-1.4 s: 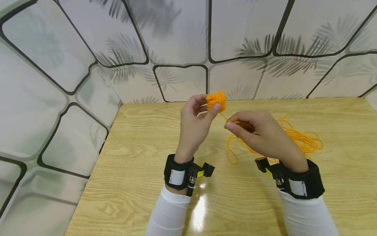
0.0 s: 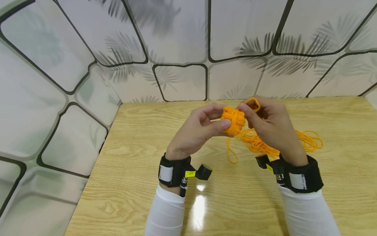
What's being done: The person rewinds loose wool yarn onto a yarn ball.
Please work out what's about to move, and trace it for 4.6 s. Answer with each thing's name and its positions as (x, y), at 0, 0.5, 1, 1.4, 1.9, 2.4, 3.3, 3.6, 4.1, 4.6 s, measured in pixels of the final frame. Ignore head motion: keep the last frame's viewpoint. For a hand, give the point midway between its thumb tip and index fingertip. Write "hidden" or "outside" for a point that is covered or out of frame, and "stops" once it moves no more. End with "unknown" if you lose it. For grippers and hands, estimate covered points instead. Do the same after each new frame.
orange yarn ball: (233, 121) (212, 102) (233, 126) (218, 107) (209, 105) (235, 126) (220, 109) (236, 119) (218, 101) (296, 177)
loose orange yarn: (274, 142) (281, 139) (275, 142) (282, 139) (270, 141) (274, 141) (287, 140) (271, 143) (285, 139) (284, 139)
left hand: (230, 116) (217, 103) (231, 117) (220, 106) (214, 104) (236, 127) (222, 105) (233, 115) (213, 99) (227, 113)
right hand: (239, 111) (231, 125) (239, 112) (229, 124) (245, 128) (252, 102) (229, 126) (242, 108) (223, 134) (230, 123)

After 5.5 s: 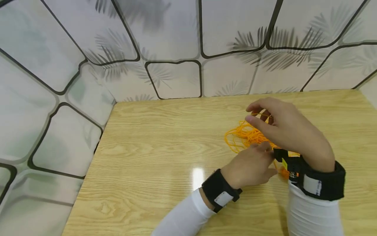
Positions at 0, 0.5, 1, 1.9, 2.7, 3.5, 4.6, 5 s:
orange yarn ball: (285, 172) (285, 172) (296, 173) (257, 121) (211, 97) (214, 105) (226, 120) (238, 124)
loose orange yarn: (256, 134) (270, 136) (272, 134) (272, 134) (276, 135) (270, 138) (260, 138) (266, 137)
left hand: (272, 170) (280, 172) (275, 165) (256, 123) (208, 93) (216, 98) (231, 116) (237, 120)
right hand: (247, 115) (268, 118) (283, 157) (257, 124) (221, 117) (225, 115) (240, 128) (239, 105)

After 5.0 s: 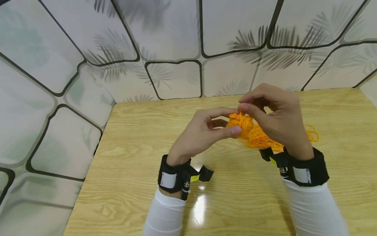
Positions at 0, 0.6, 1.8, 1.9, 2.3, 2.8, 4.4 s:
orange yarn ball: (240, 125) (231, 115) (219, 101) (218, 102) (220, 117) (225, 117) (207, 96)
loose orange yarn: (268, 137) (274, 137) (283, 134) (283, 135) (262, 140) (270, 139) (284, 138)
left hand: (240, 120) (238, 113) (221, 96) (219, 96) (224, 111) (233, 113) (210, 95)
right hand: (241, 106) (235, 101) (221, 120) (221, 119) (231, 118) (234, 104) (220, 125)

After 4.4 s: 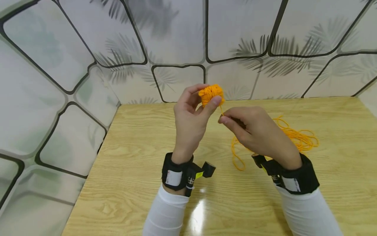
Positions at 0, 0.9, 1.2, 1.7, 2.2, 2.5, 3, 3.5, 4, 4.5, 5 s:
orange yarn ball: (211, 96) (233, 115) (229, 114) (215, 107) (210, 109) (212, 105) (205, 100) (201, 101) (190, 89) (200, 94) (202, 103)
loose orange yarn: (284, 139) (264, 140) stops
left hand: (214, 94) (234, 107) (235, 112) (221, 111) (217, 108) (214, 107) (207, 99) (205, 93) (193, 86) (201, 91) (209, 98)
right hand: (223, 123) (243, 108) (244, 111) (245, 114) (248, 118) (248, 118) (252, 113) (249, 106) (248, 104) stops

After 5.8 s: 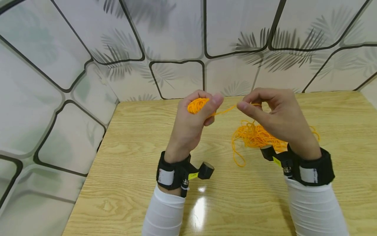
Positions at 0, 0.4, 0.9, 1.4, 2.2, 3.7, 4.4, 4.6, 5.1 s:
orange yarn ball: (199, 106) (185, 104) (183, 102) (185, 118) (206, 117) (135, 104) (204, 115) (202, 113) (213, 113)
loose orange yarn: (266, 137) (264, 138) (270, 137) (272, 136) (267, 138) (273, 136) (280, 136) (270, 138) (284, 134)
left hand: (216, 102) (203, 101) (190, 95) (203, 124) (229, 112) (134, 87) (220, 109) (215, 104) (210, 98)
right hand: (241, 109) (242, 121) (263, 107) (279, 93) (241, 111) (293, 106) (221, 112) (229, 114) (211, 114)

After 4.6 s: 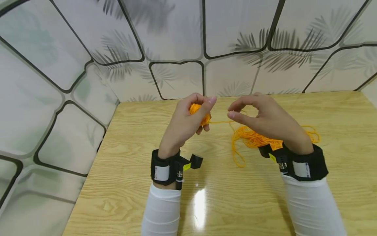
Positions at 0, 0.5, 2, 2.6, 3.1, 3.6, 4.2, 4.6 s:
orange yarn ball: (200, 113) (212, 114) (206, 91) (221, 129) (217, 104) (228, 110) (210, 107) (224, 105)
loose orange yarn: (269, 138) (282, 134) (280, 135) (271, 138) (270, 139) (272, 136) (261, 140) (269, 137)
left hand: (213, 104) (209, 99) (205, 88) (221, 122) (215, 103) (221, 102) (213, 103) (220, 100)
right hand: (227, 114) (209, 114) (217, 121) (228, 117) (227, 112) (228, 104) (232, 120) (232, 106)

